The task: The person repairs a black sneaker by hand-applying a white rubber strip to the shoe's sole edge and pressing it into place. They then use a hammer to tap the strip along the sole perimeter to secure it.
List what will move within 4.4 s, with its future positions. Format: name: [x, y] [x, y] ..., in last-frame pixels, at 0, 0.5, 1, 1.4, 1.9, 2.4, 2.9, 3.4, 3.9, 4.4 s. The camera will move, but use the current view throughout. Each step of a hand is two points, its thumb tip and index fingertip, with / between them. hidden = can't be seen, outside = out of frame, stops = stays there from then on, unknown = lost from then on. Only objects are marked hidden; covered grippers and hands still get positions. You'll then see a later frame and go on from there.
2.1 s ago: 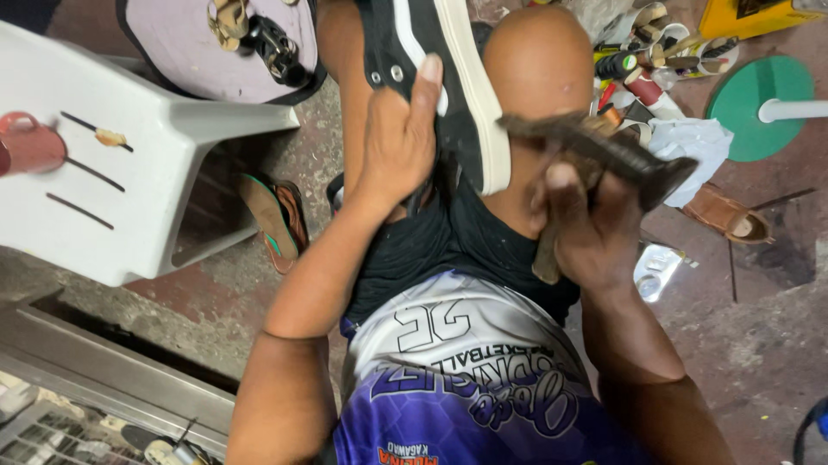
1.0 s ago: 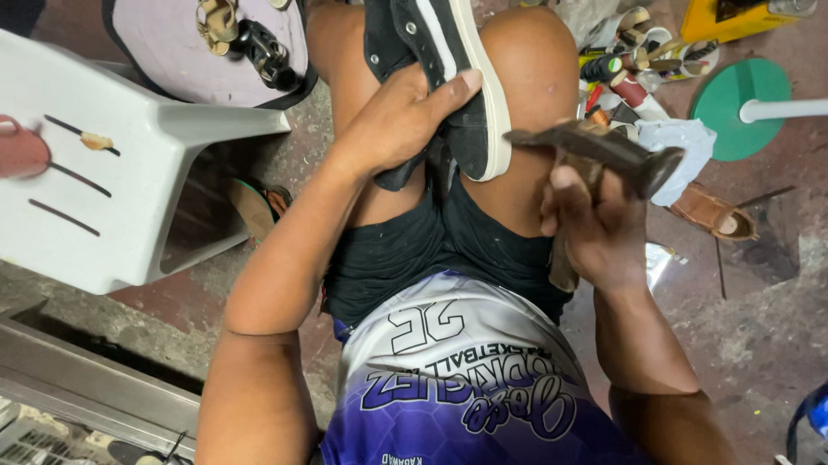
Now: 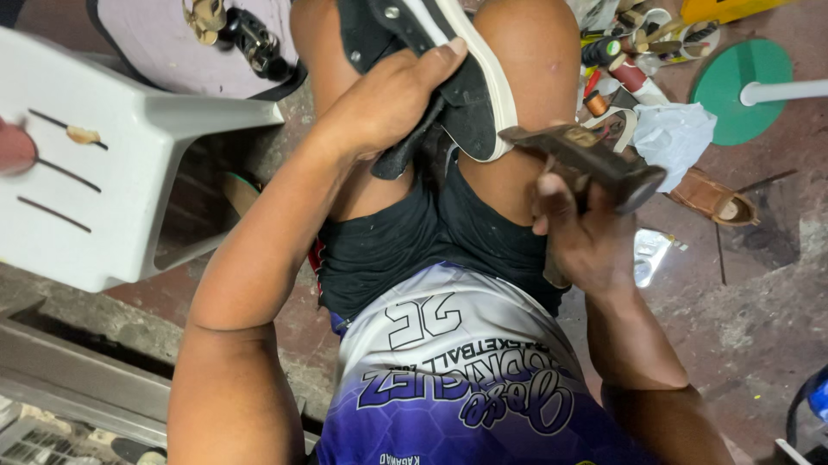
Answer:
black sneaker with white sole: [437, 54] [445, 37] [444, 40] [455, 35] [412, 112] [404, 105] [404, 110] [404, 103] [408, 106] [409, 111]
cobbler's hammer with wooden handle: [585, 160] [611, 146] [576, 68] [617, 137] [669, 156] [623, 121] [570, 93] [572, 106] [559, 115] [599, 127]
left hand: [457, 42]/[463, 71] [474, 52]/[489, 62] [474, 57]/[488, 61] [480, 44]/[496, 52] [432, 114]/[465, 131] [475, 98]/[483, 107] [480, 130]/[475, 147] [485, 126]/[478, 146] [483, 137]/[489, 144] [476, 135]/[475, 149]
right hand: [546, 176]/[542, 147] [575, 161]/[582, 120] [538, 92]/[535, 85] [582, 146]/[585, 107] [638, 166]/[635, 149] [601, 133]/[583, 129] [541, 108]/[550, 87] [541, 124]/[556, 102] [531, 128]/[552, 108] [564, 139]/[579, 121]

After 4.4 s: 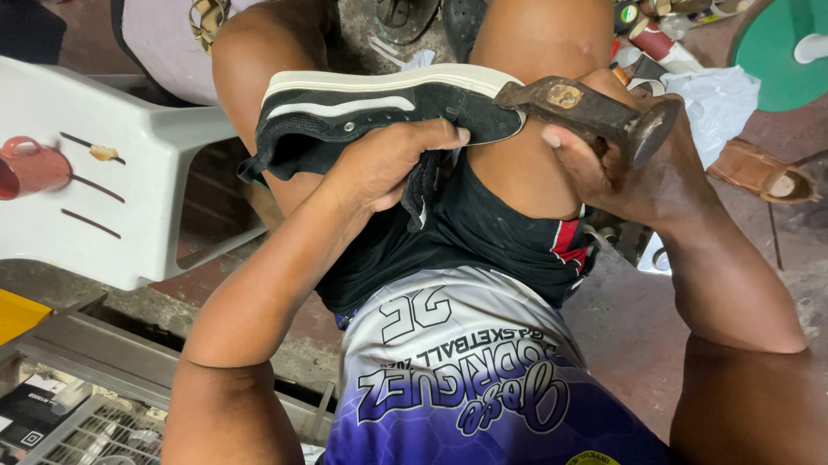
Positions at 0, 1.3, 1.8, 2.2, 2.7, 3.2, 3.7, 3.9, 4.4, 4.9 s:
black sneaker with white sole: [386, 114] [395, 110] [400, 100] [402, 101] [398, 110] [411, 106] [428, 131] [426, 127] [426, 120] [431, 141]
cobbler's hammer with wooden handle: [582, 114] [602, 75] [656, 54] [610, 82] [620, 101] [685, 64] [628, 104] [616, 113] [603, 110] [666, 113]
left hand: [459, 132]/[459, 146] [453, 116]/[452, 125] [444, 98]/[448, 113] [443, 95]/[458, 105] [442, 116]/[459, 119] [430, 112]/[455, 116] [434, 115]/[457, 115] [431, 119]/[462, 110] [435, 117]/[464, 105] [396, 123]/[437, 124]
right hand: [543, 131]/[560, 109] [557, 96]/[564, 84] [615, 68]/[593, 68] [574, 106]/[577, 87] [581, 118]/[589, 98] [635, 81]/[607, 90] [589, 120]/[574, 136] [573, 127]/[582, 102] [562, 133]/[579, 112] [632, 131]/[608, 122]

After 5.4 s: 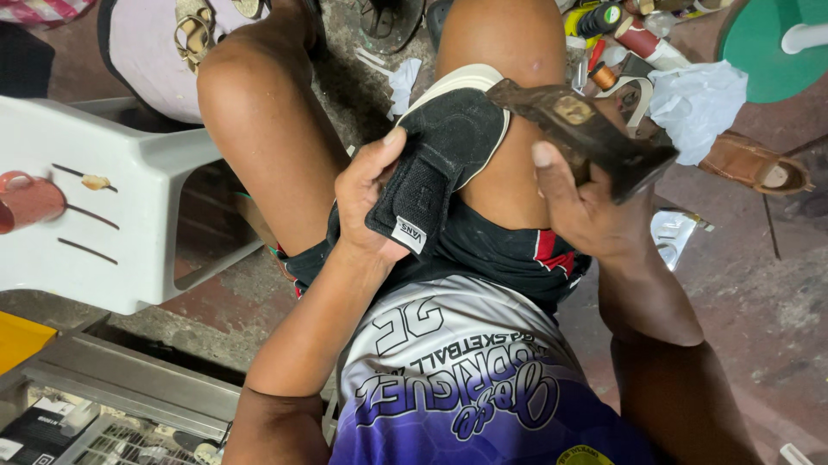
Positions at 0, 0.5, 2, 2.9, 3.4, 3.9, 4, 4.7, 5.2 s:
black sneaker with white sole: [433, 155] [427, 156] [435, 164] [434, 149] [424, 146] [415, 152] [409, 158] [384, 152] [386, 140]
cobbler's hammer with wooden handle: [582, 129] [616, 136] [615, 122] [595, 154] [584, 159] [586, 171] [601, 164] [508, 124] [601, 79]
left hand: [391, 132]/[435, 128] [370, 128]/[425, 124] [379, 149]/[428, 148] [361, 132]/[435, 126] [343, 133]/[427, 122] [332, 130]/[413, 133] [321, 133]/[406, 130] [293, 136]/[386, 110] [301, 152]/[389, 109]
right hand: [546, 151]/[561, 126] [581, 155]/[561, 175] [585, 138]/[566, 127] [563, 162]/[552, 147] [556, 170]/[546, 155] [557, 183]/[553, 178] [568, 172]/[587, 150] [495, 148]/[513, 112] [521, 110]/[525, 103]

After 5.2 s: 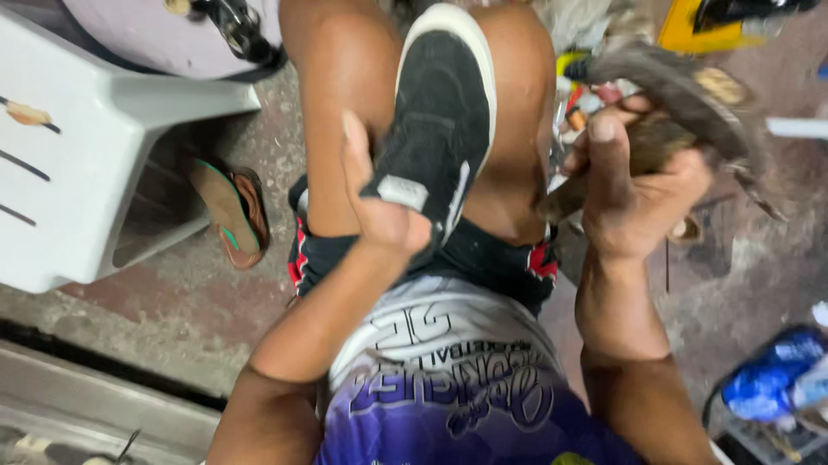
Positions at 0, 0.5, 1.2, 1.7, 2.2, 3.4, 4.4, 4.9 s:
black sneaker with white sole: [433, 129] [456, 139] [437, 139] [440, 143] [439, 153] [446, 143] [443, 155] [449, 157]
cobbler's hammer with wooden handle: [673, 119] [610, 113] [587, 151] [546, 216] [557, 199] [554, 190] [544, 122] [528, 95]
left hand: [342, 119]/[443, 100] [373, 161]/[462, 141] [346, 102]/[441, 99] [343, 109]/[442, 106] [333, 142]/[438, 127] [341, 124]/[448, 109] [357, 132]/[450, 118] [369, 142]/[455, 119]
right hand: [591, 129]/[593, 125] [520, 138]/[538, 110] [556, 174]/[600, 153] [521, 219]/[551, 191] [522, 201]/[548, 159] [516, 193]/[542, 147] [506, 132]/[530, 90] [488, 102]/[511, 55]

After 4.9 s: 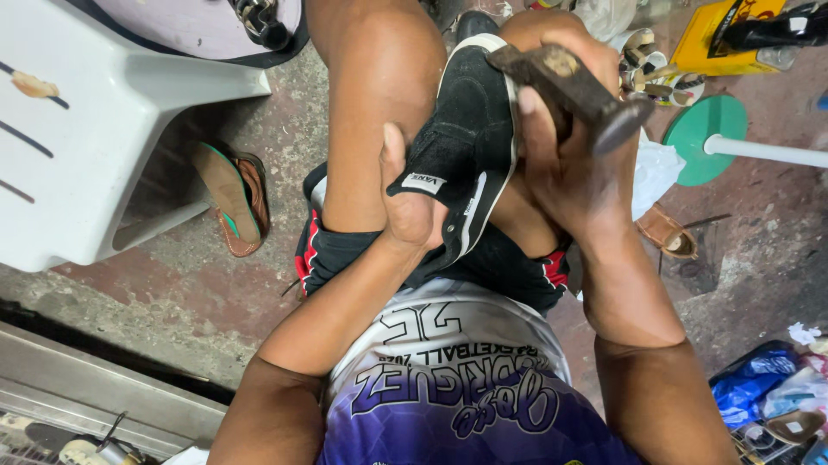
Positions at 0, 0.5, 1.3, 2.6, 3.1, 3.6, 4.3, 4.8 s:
black sneaker with white sole: [466, 149] [477, 180] [503, 130] [471, 106] [480, 111] [472, 107] [476, 107] [461, 94]
cobbler's hammer with wooden handle: [567, 90] [653, 173] [690, 159] [612, 73] [646, 137] [613, 168] [625, 176] [613, 136]
left hand: [384, 126]/[474, 110] [454, 208]/[474, 197] [389, 87]/[504, 104] [368, 83]/[483, 74] [356, 91]/[478, 92] [357, 80]/[475, 75] [326, 172]/[436, 100] [466, 136]/[459, 92]
right hand: [524, 95]/[554, 47] [621, 164]/[650, 128] [654, 154]/[680, 106] [525, 87]/[594, 33] [618, 131]/[649, 82] [577, 158]/[603, 122] [613, 163]/[616, 132] [586, 126]/[607, 93]

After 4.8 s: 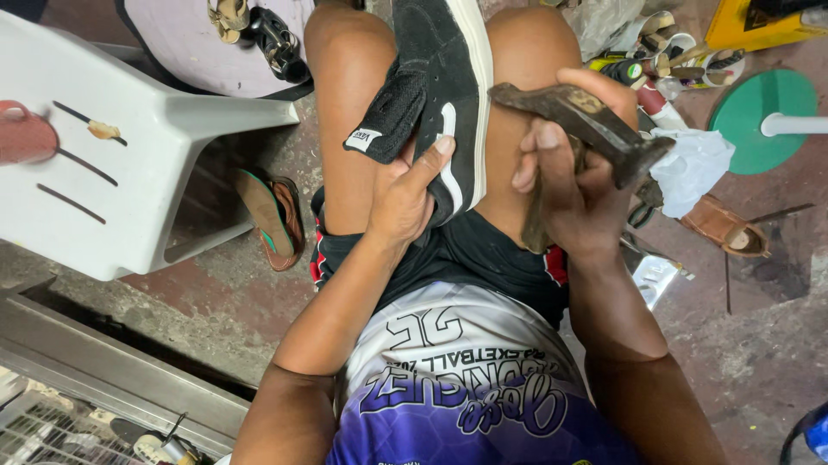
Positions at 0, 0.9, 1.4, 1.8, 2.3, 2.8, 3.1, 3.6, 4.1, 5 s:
cobbler's hammer with wooden handle: [578, 129] [557, 113] [573, 108] [561, 136] [563, 70] [555, 142] [574, 133] [556, 122] [549, 161] [565, 127]
left hand: [444, 143]/[439, 100] [439, 130]/[449, 98] [440, 130]/[454, 100] [431, 119]/[439, 82] [420, 85]/[433, 39] [417, 83]/[426, 37] [449, 116]/[445, 82] [442, 100]/[452, 86] [439, 93]/[450, 75] [464, 107]/[464, 98]
right hand: [546, 122]/[569, 86] [517, 106]/[544, 70] [532, 108]/[556, 68] [525, 129]/[546, 89] [529, 70]/[542, 28] [527, 133]/[532, 99] [545, 131]/[552, 99] [519, 121]/[530, 84] [514, 162]/[529, 131] [532, 126]/[543, 92]

